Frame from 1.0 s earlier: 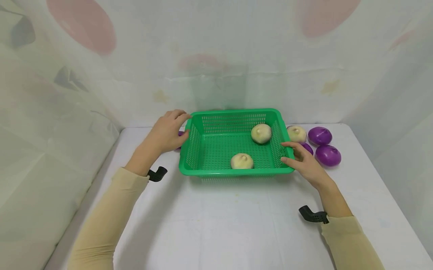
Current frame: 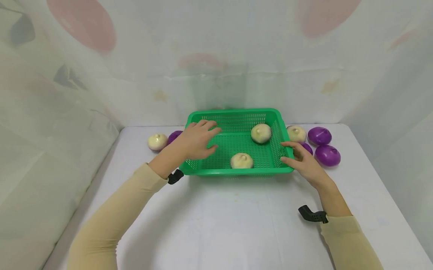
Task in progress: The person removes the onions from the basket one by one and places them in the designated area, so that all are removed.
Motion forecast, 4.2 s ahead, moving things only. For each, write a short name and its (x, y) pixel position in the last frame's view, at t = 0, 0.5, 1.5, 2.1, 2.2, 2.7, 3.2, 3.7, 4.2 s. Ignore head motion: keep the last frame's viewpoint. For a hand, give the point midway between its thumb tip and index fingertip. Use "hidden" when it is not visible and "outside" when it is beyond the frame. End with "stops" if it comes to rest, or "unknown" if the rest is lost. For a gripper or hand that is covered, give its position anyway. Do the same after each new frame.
white onion: (242, 162) (242, 162) (242, 162) (242, 162) (242, 161) (240, 159) (237, 159) (233, 157) (227, 155)
left hand: (214, 139) (226, 149) (239, 161) (239, 163) (240, 163) (239, 162) (238, 160) (236, 158) (230, 155)

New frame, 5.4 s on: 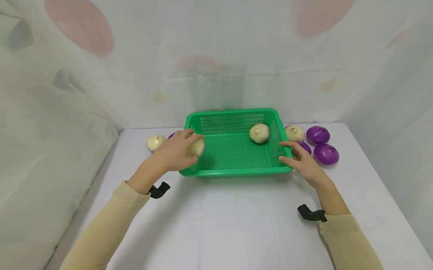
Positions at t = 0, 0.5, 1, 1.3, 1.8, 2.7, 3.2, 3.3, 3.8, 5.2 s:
white onion: (196, 147) (176, 141) (166, 144) (167, 150) (172, 158) (172, 160) (173, 160) (173, 160) (173, 160) hidden
left hand: (194, 146) (173, 141) (164, 143) (165, 149) (172, 157) (170, 153) (166, 139) (170, 134) (187, 124) (224, 114)

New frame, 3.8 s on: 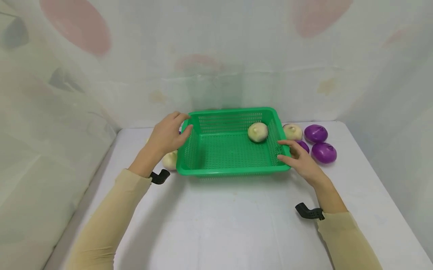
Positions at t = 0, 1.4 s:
left hand: (186, 123) (223, 113)

